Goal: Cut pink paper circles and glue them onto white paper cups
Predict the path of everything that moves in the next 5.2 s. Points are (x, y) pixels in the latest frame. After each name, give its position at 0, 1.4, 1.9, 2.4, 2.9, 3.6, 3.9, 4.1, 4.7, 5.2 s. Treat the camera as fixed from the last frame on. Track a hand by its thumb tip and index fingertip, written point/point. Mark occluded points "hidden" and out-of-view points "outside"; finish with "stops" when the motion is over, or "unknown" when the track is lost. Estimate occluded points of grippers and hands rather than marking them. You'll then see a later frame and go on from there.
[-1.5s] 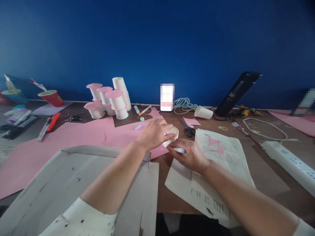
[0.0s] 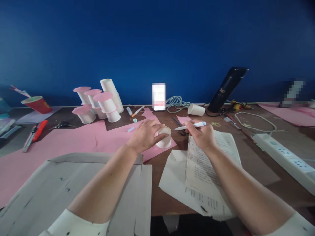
white paper cup: (164, 137) (143, 112) (144, 113) (146, 114) (150, 115) (169, 124) (163, 121) (153, 114) (159, 119) (155, 116)
white marker with light blue end: (191, 126) (187, 123) (177, 131) (175, 131) (174, 132) (175, 136) (175, 136) (175, 136) (169, 139) (180, 128)
left hand: (169, 135)/(166, 128) (139, 117)/(132, 112) (142, 119)/(135, 114) (143, 121)/(136, 114) (146, 122)/(141, 114) (162, 130)/(160, 116) (167, 129)/(164, 116) (154, 116)/(156, 114) (156, 118)/(161, 120) (154, 117)/(158, 119)
right hand: (186, 121)/(183, 126) (181, 125)/(178, 119) (173, 135)/(170, 128) (172, 140)/(169, 132) (172, 139)/(169, 132) (179, 123)/(178, 127) (174, 125)/(171, 130) (179, 127)/(175, 123) (177, 135)/(171, 135) (178, 131)/(175, 129)

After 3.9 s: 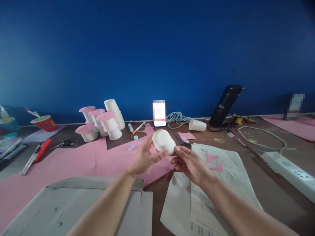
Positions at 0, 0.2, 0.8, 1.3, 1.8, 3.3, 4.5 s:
white paper cup: (164, 142) (153, 135) (159, 139) (156, 136) (163, 141) (166, 141) (167, 140)
white marker with light blue end: (177, 159) (177, 159) (171, 160) (181, 149) (187, 148) (187, 155) (187, 154)
left hand: (168, 151)/(165, 137) (154, 138)/(156, 134) (157, 139)/(162, 139) (154, 137)/(158, 138) (167, 144)/(164, 140) (165, 148)/(167, 149) (166, 148)/(169, 147)
right hand: (175, 146)/(172, 150) (180, 146)/(176, 142) (179, 154)/(172, 153) (180, 150)/(177, 148) (176, 144)/(175, 144) (178, 154)/(174, 147) (178, 153)/(173, 147)

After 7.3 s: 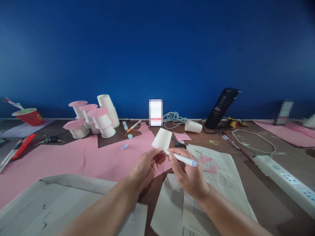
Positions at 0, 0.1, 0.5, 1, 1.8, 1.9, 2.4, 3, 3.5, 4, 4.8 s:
white paper cup: (162, 139) (162, 139) (163, 141) (164, 141) (163, 143) (163, 143) (163, 142) (161, 140) (161, 140) (169, 146) (162, 142)
white marker with light blue end: (183, 159) (185, 159) (186, 157) (184, 156) (184, 155) (184, 156) (184, 156) (185, 155) (195, 154) (186, 147) (188, 159)
left hand: (160, 149)/(163, 149) (159, 148)/(162, 148) (159, 149)/(161, 148) (159, 149)/(161, 148) (157, 148)/(159, 148) (157, 148)/(159, 148) (156, 147)/(157, 147) (154, 145)/(154, 146) (153, 145)/(152, 147) (159, 147)/(161, 149) (159, 149)/(158, 148)
right hand: (171, 157)/(169, 151) (173, 156)/(170, 150) (174, 153)/(172, 147) (174, 154)/(171, 147) (174, 154)/(171, 147) (174, 153)/(171, 147) (174, 153)/(171, 148) (174, 154)/(172, 147) (183, 146)/(179, 140) (177, 143)/(173, 143) (175, 155)/(171, 149)

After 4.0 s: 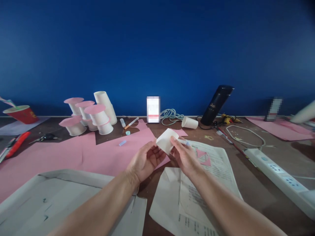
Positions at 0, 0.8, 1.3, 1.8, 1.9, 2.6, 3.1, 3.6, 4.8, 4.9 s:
white paper cup: (166, 140) (159, 137) stops
white marker with light blue end: (182, 142) (184, 152) (181, 152) (181, 152) (181, 152) (181, 152) (181, 152) (181, 152) (179, 153) (179, 153)
right hand: (174, 137)/(170, 138) (172, 148)/(168, 143) stops

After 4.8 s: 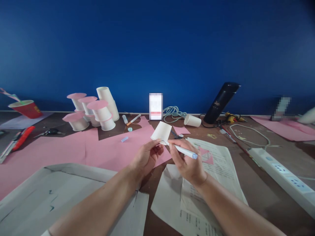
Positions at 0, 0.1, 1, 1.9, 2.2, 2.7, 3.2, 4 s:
white paper cup: (161, 132) (162, 133) (161, 132) (170, 136) (164, 133) stops
white marker with light blue end: (182, 150) (182, 150) (182, 151) (189, 140) (189, 137) (186, 148) (183, 150) (186, 147)
left hand: (159, 140)/(160, 140) (159, 140)/(160, 140) (159, 140)/(159, 140) (169, 147)/(170, 146) (161, 142)/(162, 142) (160, 141)/(163, 141) (163, 142)/(166, 142) (164, 141)/(167, 142)

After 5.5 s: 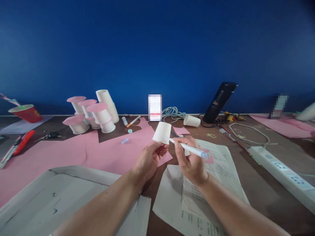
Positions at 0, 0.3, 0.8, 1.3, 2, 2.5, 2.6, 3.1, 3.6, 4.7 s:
left hand: (161, 141)/(164, 141) (162, 141)/(165, 141) (162, 141)/(165, 142) (161, 141)/(164, 141) (161, 141)/(164, 140) (161, 141)/(165, 140) (161, 141)/(165, 139) (162, 142)/(164, 142) (164, 143)/(167, 142) (168, 143)/(169, 147)

